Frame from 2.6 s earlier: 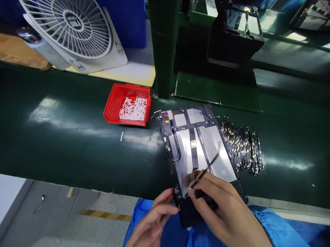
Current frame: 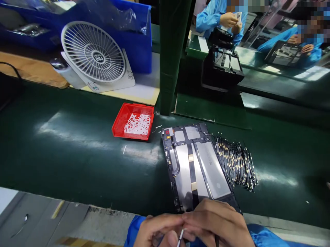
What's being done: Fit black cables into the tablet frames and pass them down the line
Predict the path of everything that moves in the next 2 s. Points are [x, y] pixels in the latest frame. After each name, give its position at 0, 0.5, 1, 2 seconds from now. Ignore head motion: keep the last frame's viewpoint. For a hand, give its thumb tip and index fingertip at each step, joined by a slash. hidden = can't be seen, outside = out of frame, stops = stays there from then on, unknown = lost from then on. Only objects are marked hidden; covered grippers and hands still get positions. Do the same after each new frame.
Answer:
thin black flex cable: [181, 237] [179, 212] [178, 194] [184, 183]
right hand: [187, 228]/[184, 225] [148, 120]/[143, 120] [200, 202]/[189, 196] [191, 206]/[184, 204]

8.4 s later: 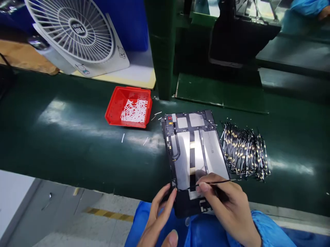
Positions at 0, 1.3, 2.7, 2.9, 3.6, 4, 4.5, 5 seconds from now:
thin black flex cable: [219, 182] [201, 173] [179, 162] [176, 164] [177, 199] [166, 215] [161, 212] [181, 172]
right hand: [201, 187]/[199, 193] [187, 185]/[181, 184] [186, 185]/[179, 185] [183, 191]/[174, 189] [173, 206]/[169, 202] [138, 163]/[137, 166] [145, 111]/[143, 104] [191, 186]/[185, 185]

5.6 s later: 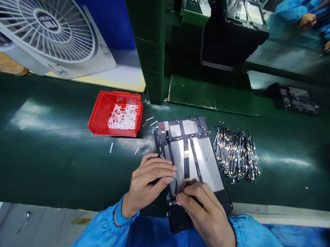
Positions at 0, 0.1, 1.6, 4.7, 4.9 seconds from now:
black tablet frame: [191, 168] [191, 168] [191, 168] [263, 66] [273, 92]
thin black flex cable: [175, 184] [176, 183] [177, 172] hidden hidden
left hand: [172, 176]/[175, 176] [172, 175]/[175, 176] [182, 160]/[183, 161] [151, 159]/[161, 134] [152, 160]/[163, 137]
right hand: [183, 201]/[177, 200] [184, 201]/[177, 200] [182, 195]/[178, 199] outside/[287, 7] [270, 73]/[264, 81]

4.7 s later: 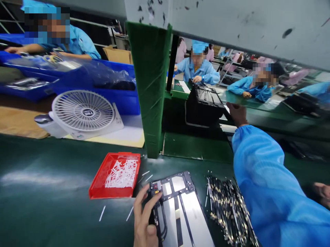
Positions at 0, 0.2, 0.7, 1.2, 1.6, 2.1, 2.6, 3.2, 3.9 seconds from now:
black tablet frame: [228, 128] [241, 147] [241, 147] [241, 147] [241, 147] [241, 147] [241, 147] [241, 147] hidden
black tablet frame: [180, 216] [184, 224] [189, 240] [184, 232] [184, 232] [183, 232] [183, 230] stops
thin black flex cable: hidden hidden hidden outside outside outside [188, 238] [173, 232] [173, 232]
left hand: [150, 229]/[158, 195] [150, 231]/[160, 200] [152, 244]/[166, 216] outside outside outside outside outside outside
right hand: [229, 102]/[226, 106] [229, 140]/[229, 143] [233, 214]/[234, 221] outside outside outside outside outside outside

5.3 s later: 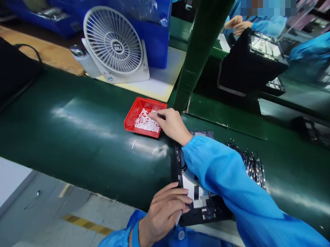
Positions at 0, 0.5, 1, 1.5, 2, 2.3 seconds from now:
thin black flex cable: [179, 217] [186, 184] [188, 181] [190, 177] [190, 174] [190, 172]
left hand: [183, 206]/[188, 209] [187, 178]/[188, 177] [185, 176]/[187, 174] [194, 166]/[196, 166] [195, 162]/[195, 163] [194, 163]/[195, 163]
right hand: [148, 115]/[152, 123] [199, 198]/[195, 193] [195, 195]/[190, 193] [196, 195]/[189, 195] [195, 192]/[189, 193] [195, 194]/[188, 192]

